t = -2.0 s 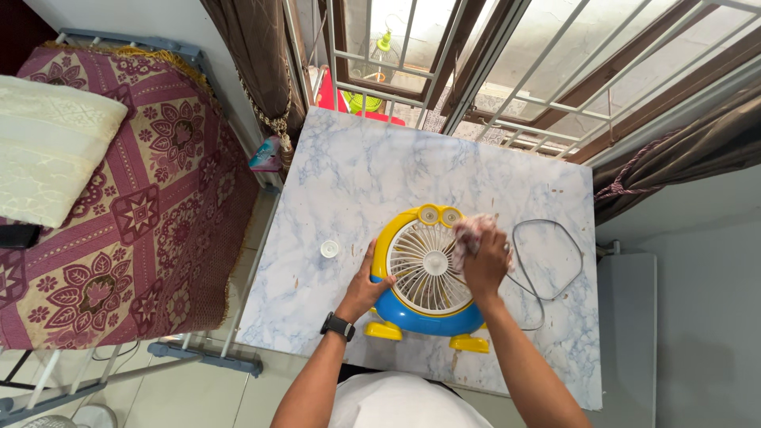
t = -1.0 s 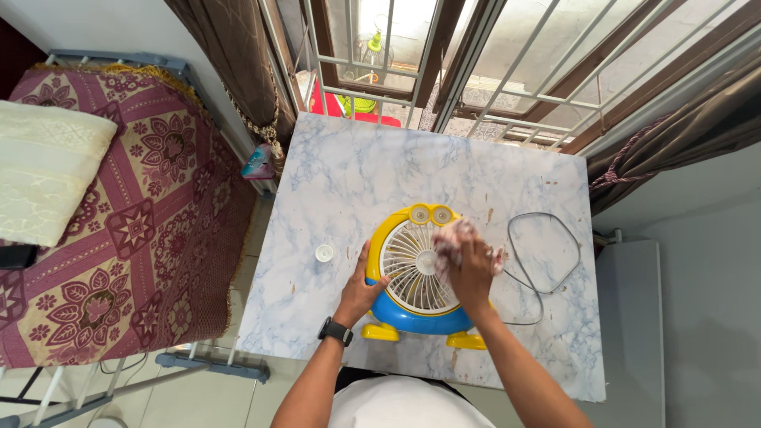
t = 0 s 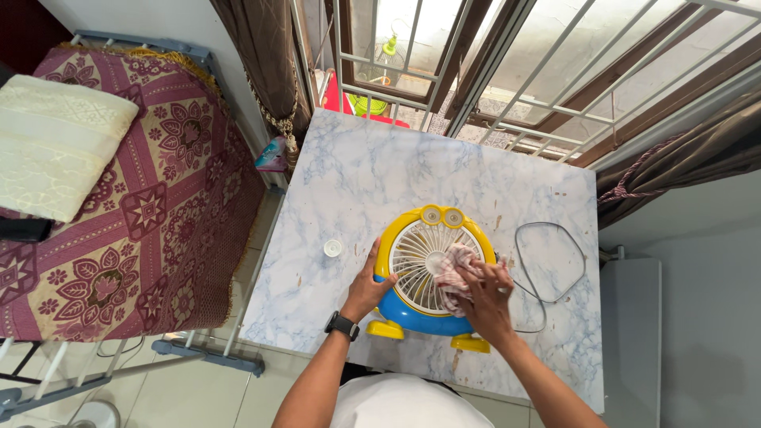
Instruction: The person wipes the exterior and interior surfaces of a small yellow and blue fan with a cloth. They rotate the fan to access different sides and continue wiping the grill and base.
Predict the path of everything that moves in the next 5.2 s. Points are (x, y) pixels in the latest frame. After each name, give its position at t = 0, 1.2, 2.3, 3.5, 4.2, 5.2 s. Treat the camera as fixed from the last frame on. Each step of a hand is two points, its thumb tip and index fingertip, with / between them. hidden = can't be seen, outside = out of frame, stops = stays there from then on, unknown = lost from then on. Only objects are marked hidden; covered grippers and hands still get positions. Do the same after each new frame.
red and white checked cloth: (460, 272) (457, 253) (397, 228) (427, 310) (446, 298) (420, 303)
right hand: (461, 297)/(464, 268) (457, 273)/(465, 246) (397, 244)/(390, 221) (435, 332)/(421, 313) (440, 314)/(444, 289) (425, 326)/(423, 298)

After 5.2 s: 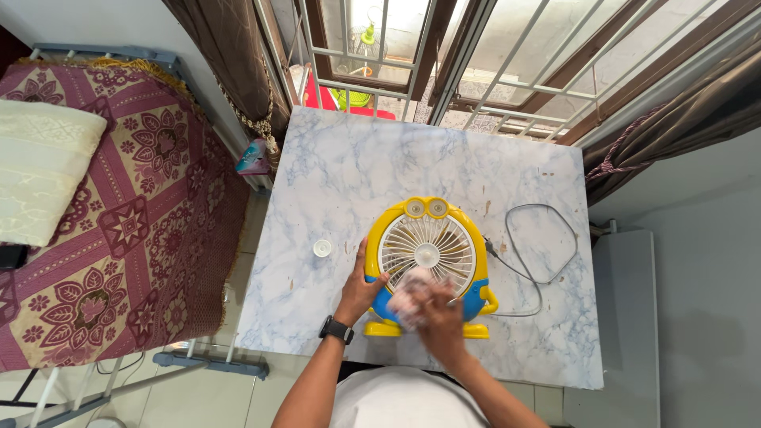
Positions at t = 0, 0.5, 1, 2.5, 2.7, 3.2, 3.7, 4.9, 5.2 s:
red and white checked cloth: (414, 297) (463, 258) (472, 287) (420, 199) (377, 223) (416, 212) (474, 245) (484, 258) (428, 288)
left hand: (389, 274)/(362, 236) (389, 276)/(363, 237) (391, 273)/(366, 238) (383, 243)/(366, 227) stops
right hand: (420, 319)/(416, 292) (456, 272)/(468, 250) (471, 301)/(476, 275) (410, 219)/(417, 195) (378, 245)/(370, 220) (410, 230)/(414, 209) (470, 255)/(481, 236) (477, 274)/(492, 257) (424, 306)/(429, 281)

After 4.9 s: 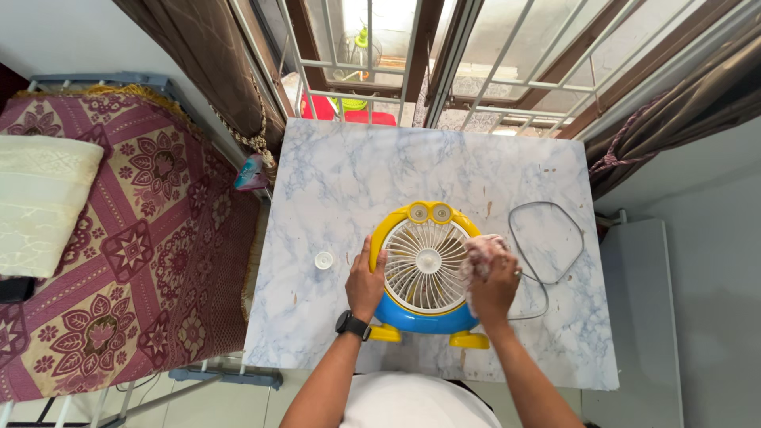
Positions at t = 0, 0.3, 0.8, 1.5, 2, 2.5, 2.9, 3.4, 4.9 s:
red and white checked cloth: (484, 256) (429, 291) (395, 238) (379, 302) (366, 255) (385, 336) (480, 284) (433, 305) (484, 251)
left hand: (384, 252)/(368, 235) (383, 253)/(368, 236) (381, 254)/(365, 235) (346, 252)/(366, 244) (332, 255)/(358, 247) (337, 258)/(360, 250) (402, 263)/(369, 242) (393, 268)/(368, 237) (391, 272)/(366, 237)
right hand: (478, 271)/(492, 254) (427, 309)/(429, 284) (410, 257)/(396, 234) (387, 324)/(373, 294) (380, 273)/(364, 247) (404, 347)/(376, 332) (484, 295)/(473, 268) (436, 328)/(431, 302) (485, 264)/(488, 243)

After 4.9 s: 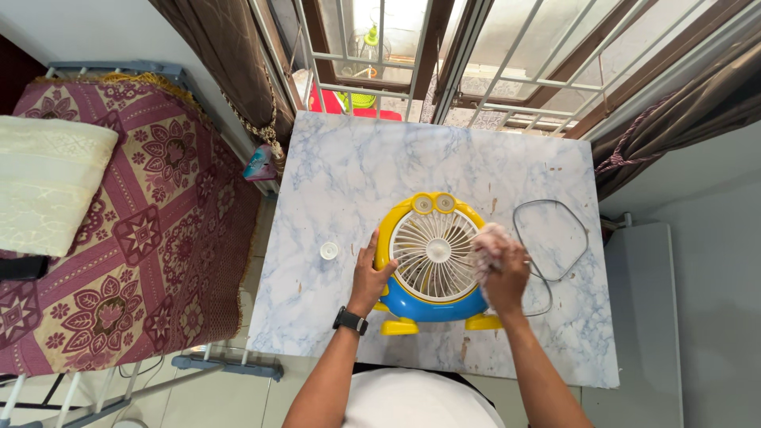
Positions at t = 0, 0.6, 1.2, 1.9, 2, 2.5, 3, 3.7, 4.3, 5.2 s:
yellow and blue fan: (436, 258) (439, 260) (431, 260) (431, 260) (431, 261) (430, 260) (432, 254) (431, 240) (438, 237) (430, 234)
red and white checked cloth: (491, 247) (465, 268) (475, 239) (459, 216) (471, 229) (481, 292) (501, 244) (507, 246) (499, 245) (490, 241)
left hand: (398, 263)/(375, 228) (400, 246)/(379, 226) (388, 243)/(371, 227) (387, 243)/(370, 228) (386, 242)/(370, 228) (387, 245)/(370, 228) (385, 242)/(358, 227) (388, 268)/(362, 244) (433, 266)/(413, 221) (415, 256)/(390, 219)
right hand: (491, 260)/(496, 239) (463, 283)/(466, 256) (477, 254)/(481, 229) (462, 225)/(462, 209) (472, 238)/(473, 223) (479, 303)/(493, 284) (503, 224)/(498, 225) (520, 239)/(511, 230) (498, 244)/(504, 224) (487, 247)/(494, 219)

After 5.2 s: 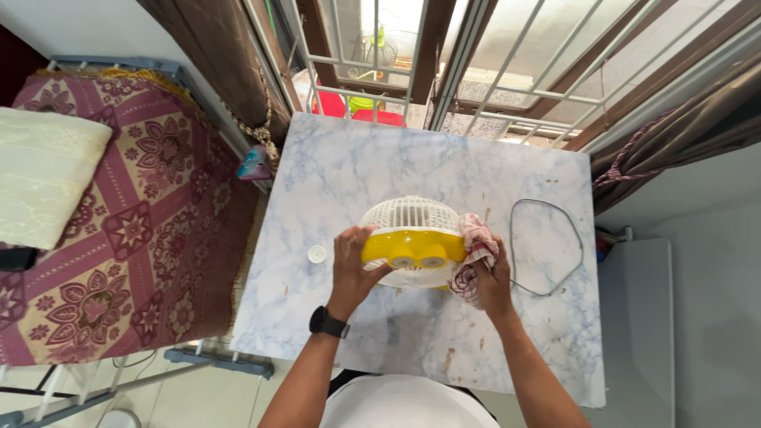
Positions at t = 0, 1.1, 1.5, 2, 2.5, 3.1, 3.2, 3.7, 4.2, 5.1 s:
yellow and blue fan: (413, 243) (397, 244) (395, 244) (405, 247) stops
red and white checked cloth: (474, 253) (418, 236) (447, 246) (481, 253) (481, 265) (445, 250) (466, 246) (470, 249) (476, 267) (478, 256)
right hand: (471, 259)/(480, 231) (404, 256)/(418, 226) (437, 245)/(452, 229) (484, 246)/(485, 239) (492, 257)/(485, 247) (435, 251)/(451, 234) (465, 246)/(472, 232) (466, 237)/(469, 225) (491, 260)/(493, 247) (482, 263)/(486, 243)

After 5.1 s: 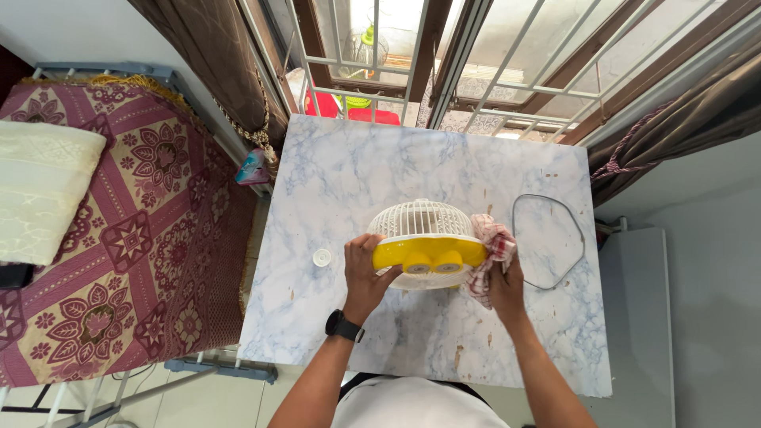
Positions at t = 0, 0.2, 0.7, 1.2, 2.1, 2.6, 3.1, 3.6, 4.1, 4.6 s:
red and white checked cloth: (490, 252) (457, 241) (449, 242) (469, 241) (486, 250) (416, 246) (441, 243) (444, 239) stops
right hand: (494, 258)/(497, 238) (456, 258)/(458, 237) (435, 273)/(453, 243) (472, 247)/(471, 232) (491, 249)/(488, 232) (422, 281)/(411, 242) (437, 274)/(442, 238) (437, 275)/(447, 237) stops

